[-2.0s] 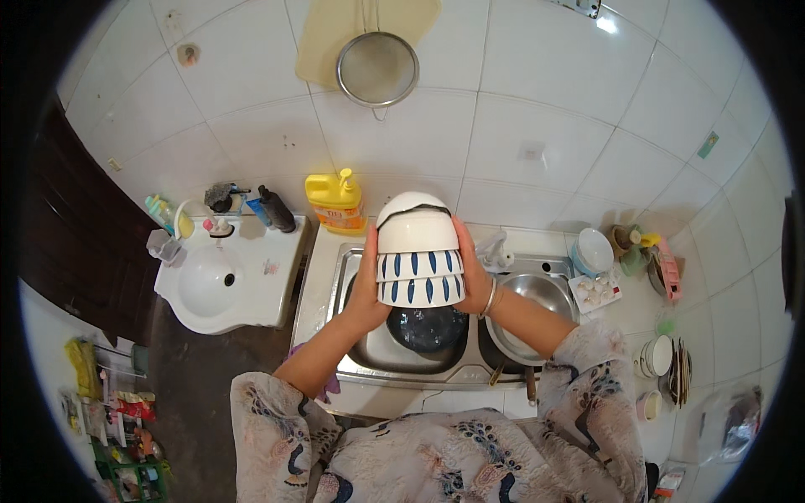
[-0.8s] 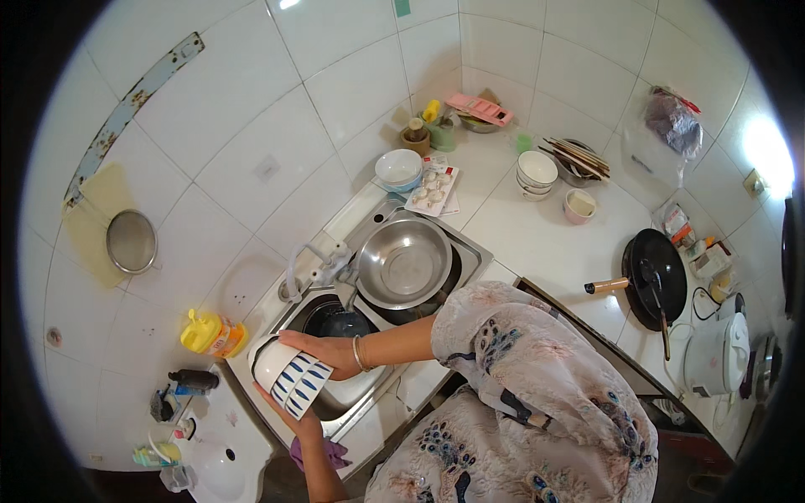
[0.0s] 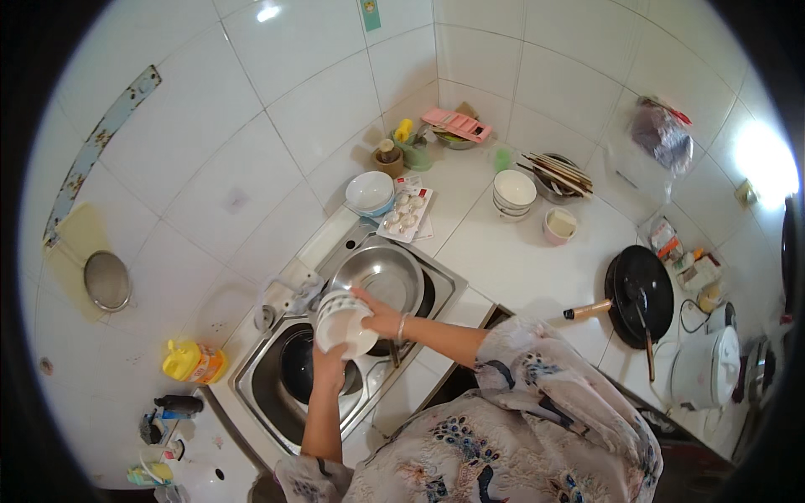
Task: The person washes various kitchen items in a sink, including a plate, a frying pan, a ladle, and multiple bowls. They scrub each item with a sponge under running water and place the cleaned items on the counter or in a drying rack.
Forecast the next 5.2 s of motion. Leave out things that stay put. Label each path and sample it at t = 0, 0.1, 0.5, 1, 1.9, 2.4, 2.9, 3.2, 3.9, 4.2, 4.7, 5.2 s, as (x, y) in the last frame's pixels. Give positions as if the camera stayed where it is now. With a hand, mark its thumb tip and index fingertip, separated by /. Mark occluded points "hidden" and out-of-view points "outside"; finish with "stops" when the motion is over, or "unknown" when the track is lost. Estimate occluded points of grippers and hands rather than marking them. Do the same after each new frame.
stack of white and blue-striped bowls: (345, 324) (380, 287) (456, 213) (461, 185) (460, 178) (466, 177) stops
white bowl with faint floral print: (370, 191) (370, 191) (370, 191) (370, 191) (370, 191) (370, 191) (370, 191) (370, 191) (354, 213) (356, 278) (317, 358) (326, 361)
left hand: (346, 345)/(337, 325) (372, 308)/(364, 290) (448, 224)/(444, 218) (441, 181)/(445, 196) (438, 176)/(448, 185) (440, 176)/(446, 183) (386, 207)/(391, 211) (349, 222)/(349, 227) (336, 231)/(334, 232) (348, 295)/(339, 298) (321, 378)/(309, 372) (328, 380)/(320, 373)
right hand: (363, 325)/(350, 290) (396, 290)/(391, 258) (466, 220)/(468, 210) (470, 194)/(469, 197) (482, 183)/(480, 191) (488, 186)/(486, 189) (459, 209)/(458, 208) (406, 187)/(402, 187) (378, 201)/(373, 193) (379, 266)/(369, 249) (334, 346)/(326, 328) (339, 334)/(335, 327)

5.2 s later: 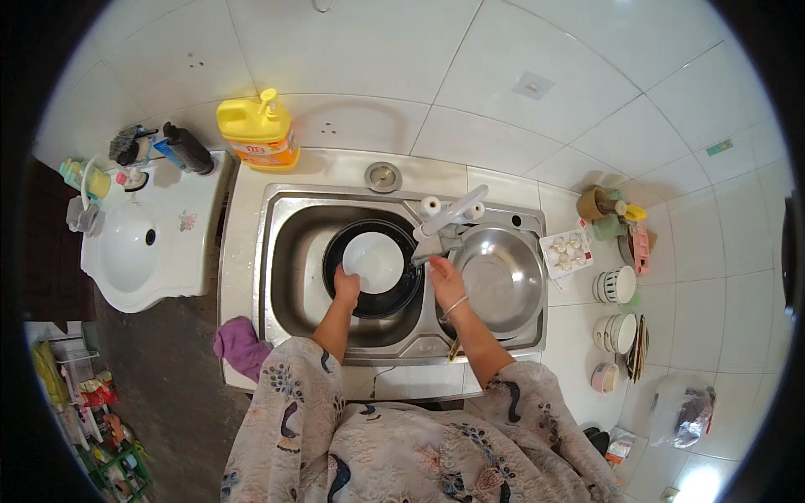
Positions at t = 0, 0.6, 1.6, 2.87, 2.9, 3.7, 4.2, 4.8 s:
white bowl with faint floral print: (372, 262) (378, 265) (388, 257) (384, 265) (388, 261) (386, 243) (406, 253) (401, 249)
left hand: (355, 276)/(351, 262) (355, 279)/(346, 262) (369, 274)/(359, 261) (349, 243)/(378, 241) (350, 242)/(379, 238) (339, 242)/(356, 232) (387, 235)/(389, 233) (353, 240)/(374, 234)
right hand: (429, 269)/(428, 258) (424, 213)/(432, 204) (420, 219)/(420, 198) (402, 262)/(402, 268) (409, 249)/(406, 260) (423, 230)/(400, 228) (412, 255)/(401, 256) (435, 222)/(413, 223)

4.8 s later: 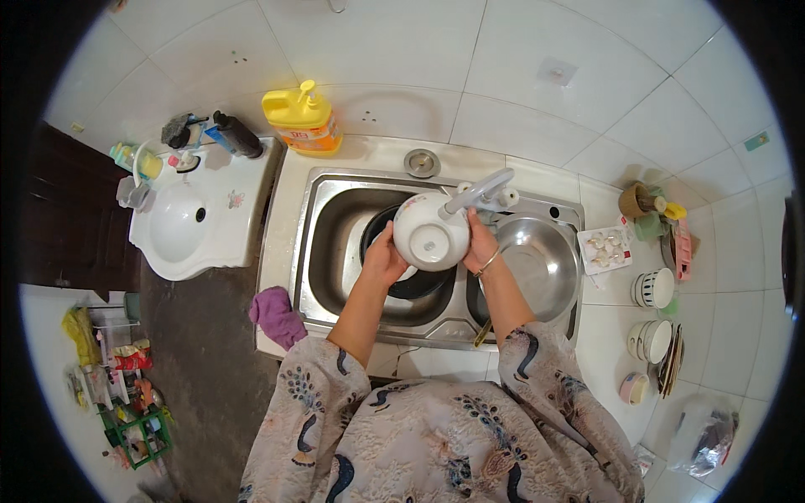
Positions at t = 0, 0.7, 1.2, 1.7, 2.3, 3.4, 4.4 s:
white bowl with faint floral print: (431, 231) (432, 223) (426, 228) (412, 227) (317, 217) (271, 218) (271, 218)
light blue faceted bowl with white inside: (407, 270) (407, 270) (407, 270) (407, 270) (399, 244) (445, 226) (431, 233)
left hand: (390, 222)/(410, 218) (420, 232)/(407, 222) (406, 232)/(405, 227) (407, 237)/(385, 212) (307, 242)/(313, 232) (408, 237)/(417, 231) (384, 231)/(394, 225)
right hand: (470, 209)/(449, 209) (415, 256)/(413, 247) (411, 269)/(407, 263) (423, 269)/(412, 258) (414, 277)/(413, 276) (458, 213)/(446, 210) (459, 228)/(457, 222)

